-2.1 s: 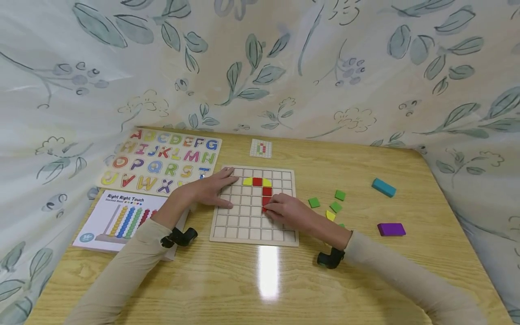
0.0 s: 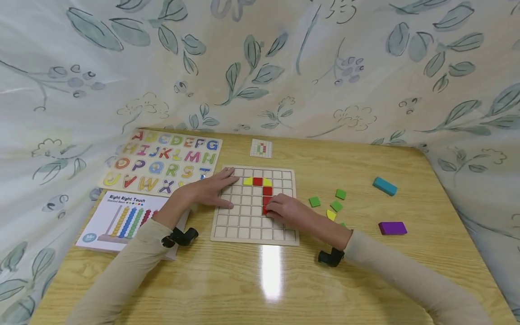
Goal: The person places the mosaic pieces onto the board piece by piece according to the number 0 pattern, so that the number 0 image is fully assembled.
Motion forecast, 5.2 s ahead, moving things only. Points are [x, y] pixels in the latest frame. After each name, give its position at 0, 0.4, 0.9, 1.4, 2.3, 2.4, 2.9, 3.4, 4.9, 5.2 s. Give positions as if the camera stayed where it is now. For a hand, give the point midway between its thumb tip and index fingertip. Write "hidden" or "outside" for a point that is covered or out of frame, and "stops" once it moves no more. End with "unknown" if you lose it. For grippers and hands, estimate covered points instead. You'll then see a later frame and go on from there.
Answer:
yellow quarter-circle tile: [331, 215] [331, 215] [331, 215] [331, 215] [331, 212] [331, 211] [331, 211] [331, 212] hidden [268, 219]
right hand: [268, 217] [269, 218] [336, 210] [351, 213] [332, 216] [332, 215] [332, 214] [330, 216] [269, 229] [270, 226]

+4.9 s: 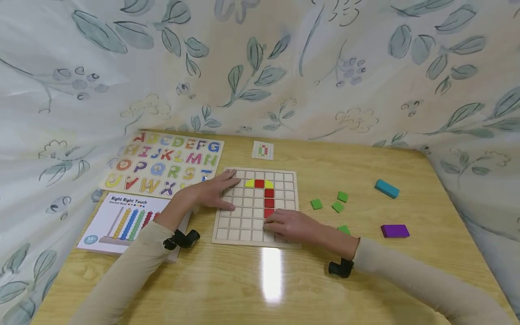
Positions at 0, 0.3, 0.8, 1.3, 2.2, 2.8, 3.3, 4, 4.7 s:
right hand: [269, 233] [269, 230] [270, 228] [270, 229] [271, 230] [348, 238] [352, 236] [344, 234] [344, 235]

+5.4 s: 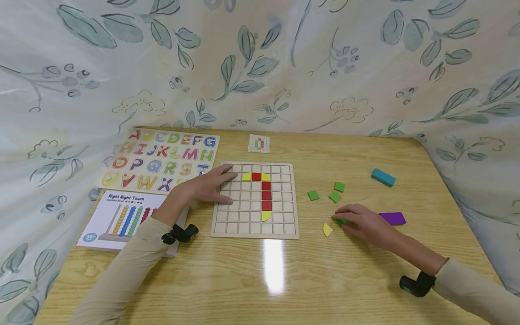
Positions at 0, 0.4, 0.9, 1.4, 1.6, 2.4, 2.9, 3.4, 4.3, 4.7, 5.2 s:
green square tile: [340, 221] [339, 221] [340, 232] [340, 234] [332, 219] [255, 215] stops
right hand: [341, 224] [339, 223] [336, 219] [340, 239] [331, 226] [255, 220] [254, 221] [255, 223] [319, 243] [323, 240] [324, 239]

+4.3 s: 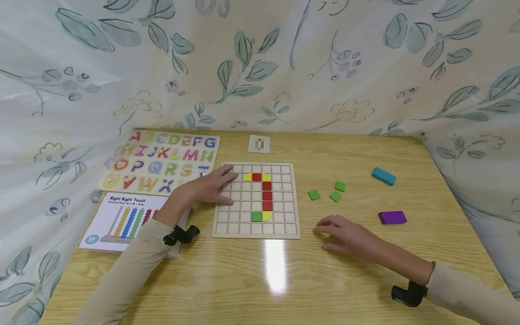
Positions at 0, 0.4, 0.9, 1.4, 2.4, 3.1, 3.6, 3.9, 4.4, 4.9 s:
right hand: [322, 240] [326, 238] [327, 237] [330, 237] [330, 237] [326, 236] [324, 234] [323, 236] [325, 230] [326, 228]

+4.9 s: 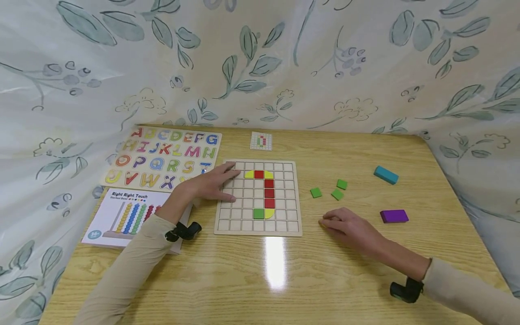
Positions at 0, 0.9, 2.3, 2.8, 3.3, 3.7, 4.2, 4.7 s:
yellow quarter-circle tile: hidden [259, 210] [249, 212] stops
right hand: [327, 228] [256, 216] [246, 218] [246, 218] [258, 213] [330, 189] [346, 187] [346, 186]

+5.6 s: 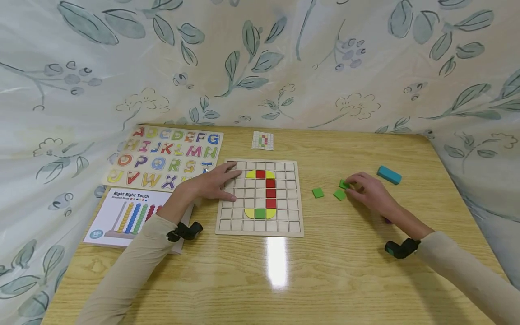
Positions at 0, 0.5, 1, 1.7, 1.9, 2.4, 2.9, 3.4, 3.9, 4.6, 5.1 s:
green square tile: [344, 184] [344, 184] [344, 184] [344, 184] [343, 186] [331, 181] [275, 187] [249, 187] stops
right hand: [349, 189] [348, 190] [348, 190] [348, 189] [347, 190] [335, 186] [278, 191] [251, 189] stops

